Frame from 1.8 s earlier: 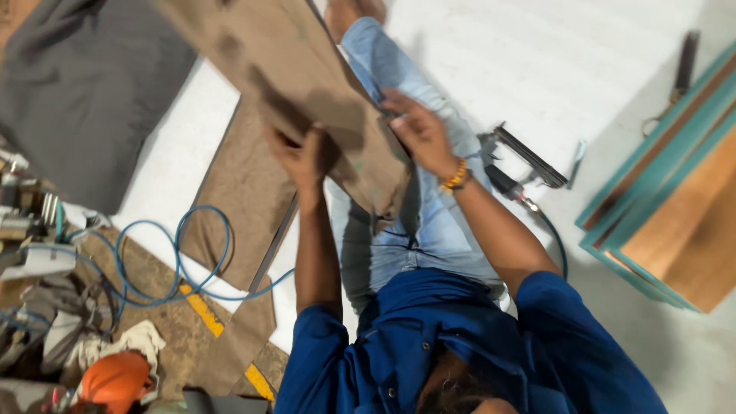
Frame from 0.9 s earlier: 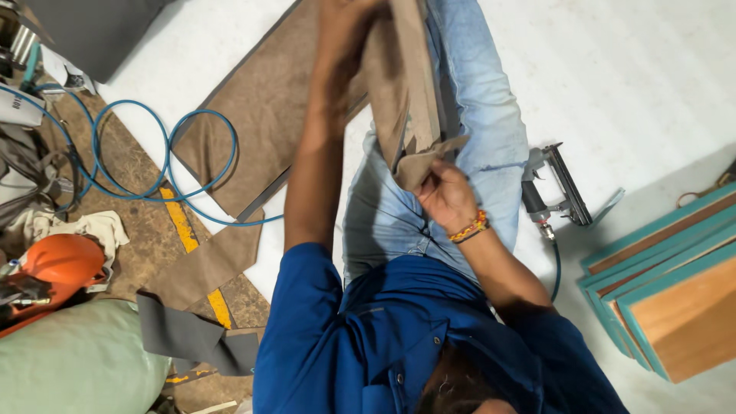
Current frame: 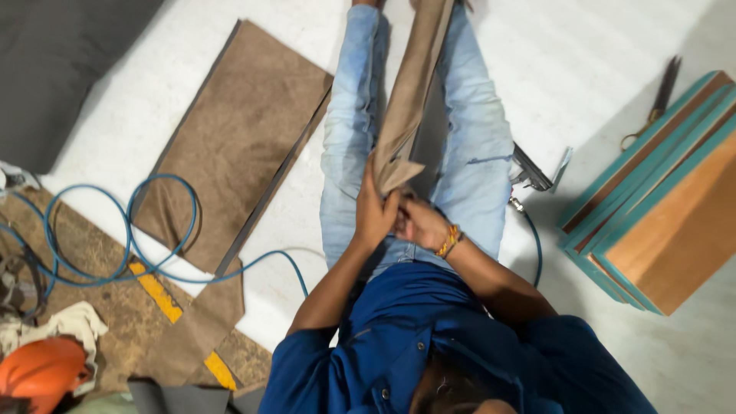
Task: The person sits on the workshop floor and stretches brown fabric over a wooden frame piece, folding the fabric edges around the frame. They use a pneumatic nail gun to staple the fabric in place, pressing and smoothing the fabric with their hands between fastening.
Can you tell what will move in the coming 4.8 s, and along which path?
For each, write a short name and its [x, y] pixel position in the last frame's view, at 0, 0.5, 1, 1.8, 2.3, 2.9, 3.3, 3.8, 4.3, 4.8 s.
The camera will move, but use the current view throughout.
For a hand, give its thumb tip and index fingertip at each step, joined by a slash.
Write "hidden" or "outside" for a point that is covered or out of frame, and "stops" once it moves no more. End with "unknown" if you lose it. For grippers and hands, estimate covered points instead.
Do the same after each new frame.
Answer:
wooden panel wrapped in brown fabric: [414, 86] [384, 101] [391, 90] [396, 81] [393, 75] [397, 78] [395, 79] [380, 88] [378, 87] [374, 91]
left hand: [395, 191]/[371, 155] [377, 195]/[352, 173] [401, 178]/[366, 150] [408, 182]/[382, 148] [406, 177]/[378, 146] [410, 179]/[386, 141] [412, 177]/[384, 140] [372, 171]/[355, 128] [366, 176]/[351, 134] [365, 182]/[350, 143]
right hand: [392, 199]/[389, 208] [387, 201]/[390, 167] [414, 173]/[414, 162] [408, 182]/[409, 143] [408, 193]/[386, 182] [412, 174]/[425, 189] [401, 174]/[419, 176] [377, 159]/[405, 165] [368, 163]/[385, 174] [375, 177]/[388, 187]

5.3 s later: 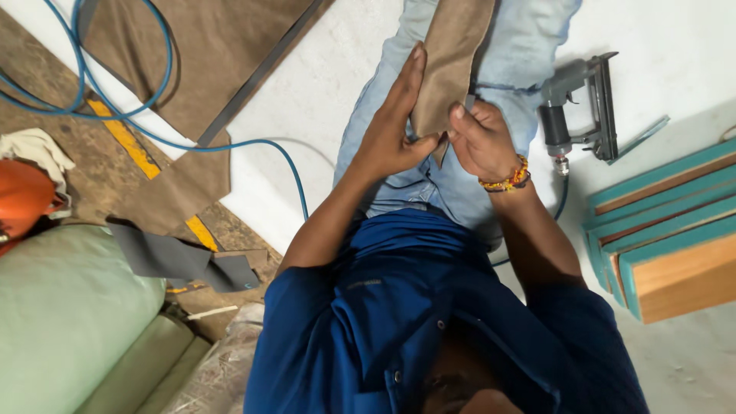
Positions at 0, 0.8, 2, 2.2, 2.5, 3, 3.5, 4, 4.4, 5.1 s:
wooden panel wrapped in brown fabric: [454, 46] [442, 42] [445, 67] [446, 64] [450, 61] [454, 51] [466, 32] [479, 1] outside [471, 29]
gray and red pneumatic nail gun: [578, 106] [578, 106] [641, 107] [602, 136] [497, 141] [491, 140] [483, 142] [618, 116] [590, 109] [606, 117]
left hand: [438, 135]/[419, 49] [417, 141]/[393, 62] [429, 106]/[404, 61] [431, 104]/[404, 59] [433, 105]/[407, 58] [439, 112]/[412, 58] [437, 111]/[413, 62] [452, 105]/[422, 56] [449, 81]/[428, 10] [417, 181]/[396, 126]
right hand: [454, 108]/[443, 115] [422, 126]/[418, 136] [618, 143]/[652, 121] [575, 170]/[583, 163] [507, 175]/[515, 157] [505, 177]/[512, 164] [494, 174]/[500, 159] [588, 152]/[612, 126] [553, 103]/[579, 89] outside

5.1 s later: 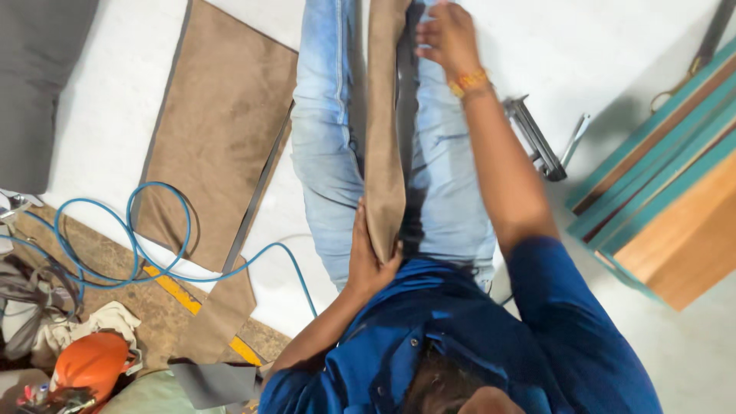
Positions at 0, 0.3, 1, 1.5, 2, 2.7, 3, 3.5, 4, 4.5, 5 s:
wooden panel wrapped in brown fabric: [385, 121] [374, 123] [371, 128] [369, 127] [366, 123] [363, 126] [353, 128] [346, 132] [362, 112] [382, 84] [368, 47]
gray and red pneumatic nail gun: [531, 138] [531, 138] [531, 138] [531, 138] [531, 138] [531, 138] [509, 134] [505, 153] [520, 146] stops
left hand: [396, 244]/[358, 208] [392, 257]/[367, 214] [344, 16]/[376, 29] [365, 2]/outside [367, 3]/outside [362, 38]/outside [337, 36]/[333, 4] [330, 34]/[328, 27] unknown
right hand: outside/[430, 12] outside outside/[377, 1] outside/[377, 3] [382, 3]/[373, 23] [406, 16]/[402, 33] [491, 149]/[507, 147] [481, 183]/[500, 168] [439, 138]/[437, 135] outside outside

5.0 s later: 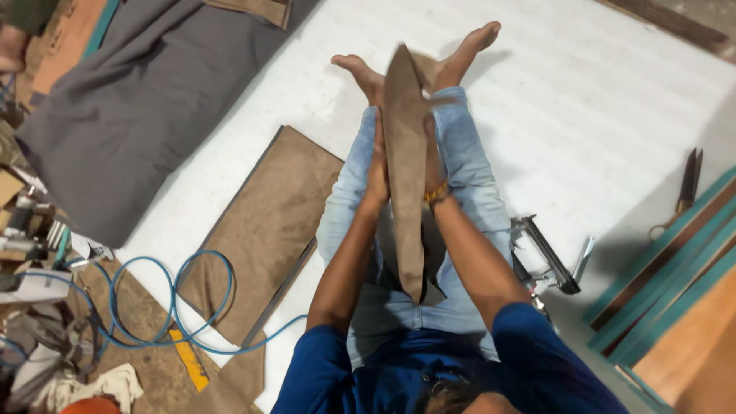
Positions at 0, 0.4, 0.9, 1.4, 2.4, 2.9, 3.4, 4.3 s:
wooden panel wrapped in brown fabric: [406, 167] [424, 217] [441, 246] [434, 247] [434, 237] [418, 234] [376, 230] [355, 235]
left hand: [389, 139]/[383, 109] [409, 204]/[438, 179] [476, 246]/[479, 235] [449, 233]/[451, 234] [458, 236]/[447, 216] [407, 242]/[389, 178] [311, 202]/[322, 169] [340, 230]/[315, 207]
right hand: [422, 129]/[407, 119] [425, 179]/[417, 165] [448, 299]/[508, 265] [463, 282]/[477, 291] [477, 209]/[473, 210] [440, 207]/[436, 199] [376, 215]/[378, 205] [332, 227]/[342, 223]

